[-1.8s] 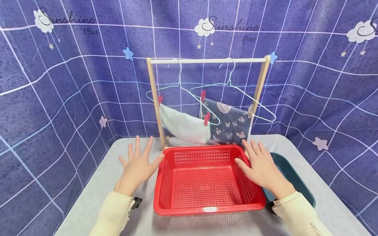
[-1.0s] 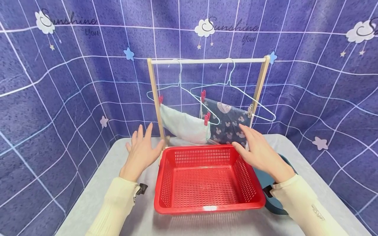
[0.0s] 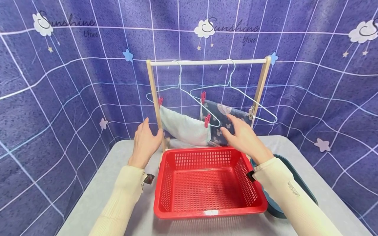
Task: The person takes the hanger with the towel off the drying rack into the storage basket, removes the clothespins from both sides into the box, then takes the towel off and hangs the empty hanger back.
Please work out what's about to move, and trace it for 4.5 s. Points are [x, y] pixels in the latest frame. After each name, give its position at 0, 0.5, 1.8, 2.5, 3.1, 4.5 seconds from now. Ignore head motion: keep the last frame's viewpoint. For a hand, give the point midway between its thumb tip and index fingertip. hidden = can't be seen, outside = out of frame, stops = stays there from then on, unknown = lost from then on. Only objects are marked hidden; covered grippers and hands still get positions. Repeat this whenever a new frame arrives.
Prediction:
light blue wire hanger: [180, 87] [180, 87] [180, 88] [180, 88] [180, 87] [192, 80]
pale mint towel: [184, 128] [184, 128] [185, 127] [186, 127] [186, 128] [197, 124]
red clothespin: [207, 121] [207, 121] [206, 121] [209, 121] [209, 121] [223, 116]
red clothespin: [161, 102] [161, 102] [161, 102] [162, 102] [162, 103] [171, 98]
left hand: [150, 124] [149, 120] [155, 116] stops
right hand: [220, 122] [217, 117] [206, 113] [208, 112] [208, 111] [223, 105]

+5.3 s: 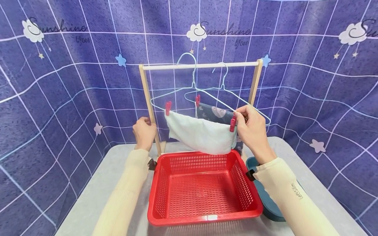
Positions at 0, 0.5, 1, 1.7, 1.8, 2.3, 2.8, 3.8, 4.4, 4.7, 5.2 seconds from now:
light blue wire hanger: [194, 87] [195, 92] [192, 101] [192, 111] [192, 113] [192, 119] [193, 123] [186, 117] stops
pale mint towel: [200, 134] [202, 139] [201, 149] [197, 159] [197, 161] [194, 167] [194, 169] [189, 165] stops
red clothespin: [233, 124] [237, 128] [238, 135] [237, 142] [237, 143] [236, 148] [234, 150] [228, 143] stops
red clothespin: [168, 108] [167, 113] [163, 127] [157, 141] [156, 143] [154, 153] [155, 155] [150, 153] stops
left hand: [147, 121] [137, 112] [143, 114] [143, 129] [143, 131] [141, 141] [141, 143] [135, 142] stops
right hand: [233, 113] [237, 117] [237, 124] [235, 131] [236, 132] [234, 137] [233, 139] [232, 136] [225, 139] [224, 141] [224, 144]

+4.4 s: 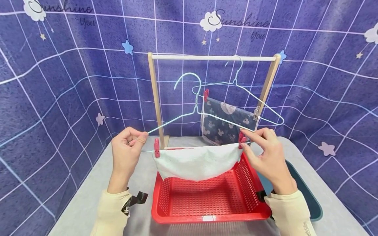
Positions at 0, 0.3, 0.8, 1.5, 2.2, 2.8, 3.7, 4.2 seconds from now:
red clothespin: [242, 140] [241, 141] [240, 142] [241, 145] [243, 146] stops
right hand: [239, 138] [237, 140] [237, 143] [238, 145] [240, 144] [243, 144] [247, 145] [247, 145]

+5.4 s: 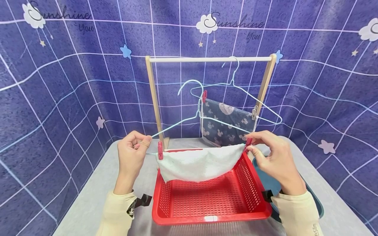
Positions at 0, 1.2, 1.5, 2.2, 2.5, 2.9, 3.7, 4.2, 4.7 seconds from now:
red clothespin: [248, 143] [261, 143] [264, 143] [272, 147] [272, 149] [274, 150] [277, 153] [277, 154] [276, 158]
right hand: [243, 143] [257, 141] [261, 141] [267, 143] [267, 145] [267, 148] [270, 152] [270, 153] [270, 157]

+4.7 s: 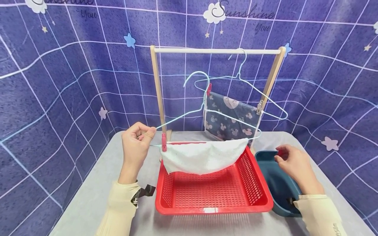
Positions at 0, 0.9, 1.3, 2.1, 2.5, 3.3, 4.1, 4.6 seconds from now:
red clothespin: [280, 154] [276, 167] [275, 169] [266, 171] stops
right hand: [273, 153] [271, 163] [271, 164] [272, 163] [275, 156] [274, 140] [249, 135] [221, 135]

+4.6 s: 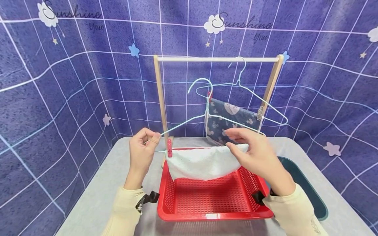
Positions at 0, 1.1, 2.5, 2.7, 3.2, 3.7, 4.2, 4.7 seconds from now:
pale mint towel: [206, 163] [207, 170] [201, 172] [201, 172] [199, 174] stops
right hand: [222, 139] [180, 142] [167, 147] [167, 147] [168, 147] [169, 146] [170, 144] [171, 142]

